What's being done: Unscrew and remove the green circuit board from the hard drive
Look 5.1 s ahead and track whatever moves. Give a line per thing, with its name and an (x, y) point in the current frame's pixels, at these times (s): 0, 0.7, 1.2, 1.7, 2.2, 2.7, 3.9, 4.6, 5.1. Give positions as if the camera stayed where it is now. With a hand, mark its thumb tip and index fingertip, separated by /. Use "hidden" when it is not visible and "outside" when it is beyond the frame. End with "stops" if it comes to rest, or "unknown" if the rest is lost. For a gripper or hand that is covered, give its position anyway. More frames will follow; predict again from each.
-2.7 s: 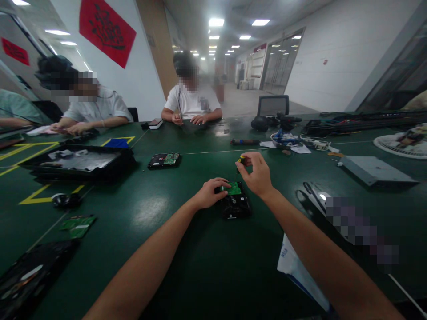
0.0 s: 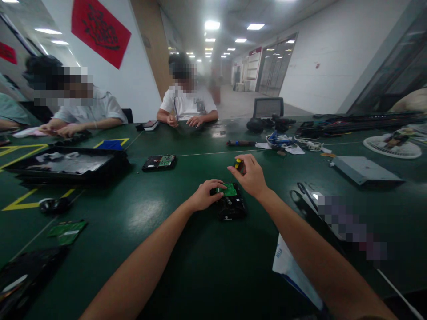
yellow and black screwdriver: (237, 166) (237, 166) (237, 165) (236, 165) (237, 166) (235, 165) (235, 165) (267, 150) (251, 171)
right hand: (231, 167)/(235, 159) (234, 166)/(233, 155) (235, 166)/(234, 156) (236, 166)/(234, 154) (236, 166)/(235, 155) (236, 166)/(234, 155) (235, 166)/(234, 155) (262, 150)/(263, 140) (246, 176)/(247, 173)

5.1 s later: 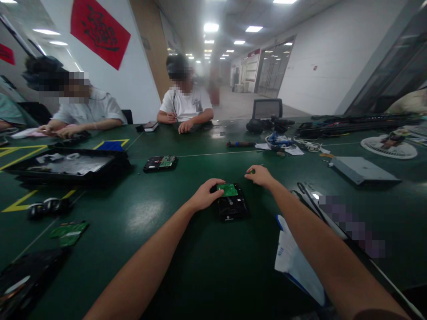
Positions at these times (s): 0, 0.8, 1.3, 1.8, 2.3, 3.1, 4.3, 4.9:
yellow and black screwdriver: (252, 172) (244, 175) (251, 186) (234, 178) (232, 179) (240, 171) (243, 189) (252, 167)
black hard drive with green circuit board: (232, 202) (234, 202) (225, 198) (224, 195) (224, 195) (224, 195) (224, 199) (222, 187)
left hand: (223, 191)/(226, 182) (253, 219)/(225, 187) (217, 215)/(213, 183) (238, 204)/(227, 178) (236, 203)/(227, 179) (235, 207)/(228, 181) (241, 219)/(223, 192) (235, 202)/(227, 182)
right hand: (246, 176)/(248, 174) (239, 181)/(239, 183) (248, 192)/(249, 195) (231, 180)/(231, 181) (230, 181)/(231, 181) (238, 173)/(235, 170) (235, 184)/(241, 190) (248, 168)/(250, 157)

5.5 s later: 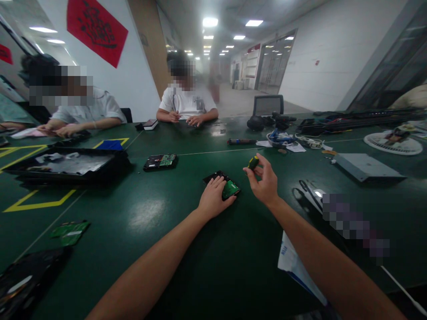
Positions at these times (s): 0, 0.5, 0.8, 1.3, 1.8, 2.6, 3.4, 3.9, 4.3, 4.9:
right hand: (248, 171)/(256, 154) (246, 173)/(252, 157) (246, 173)/(252, 157) (244, 173)/(249, 158) (245, 175)/(252, 158) (246, 175)/(252, 158) (244, 175)/(249, 158) stops

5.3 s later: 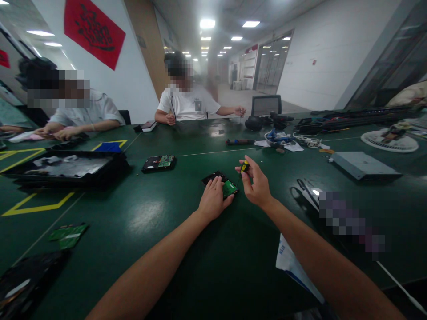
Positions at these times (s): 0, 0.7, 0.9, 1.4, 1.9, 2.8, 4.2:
black hard drive with green circuit board: (221, 186) (221, 186) (221, 186) (220, 186) (221, 187) (205, 197) (189, 225)
left hand: (233, 195)/(225, 181) (233, 195)/(225, 181) (233, 195)/(225, 181) (233, 196)/(225, 180) (233, 199)/(226, 180) (204, 209)/(199, 201) (87, 234)/(76, 229)
right hand: (243, 174)/(245, 157) (241, 174)/(243, 157) (242, 174)/(244, 156) (243, 174)/(245, 156) (246, 172)/(251, 157) (246, 175)/(246, 164) (245, 176)/(244, 166)

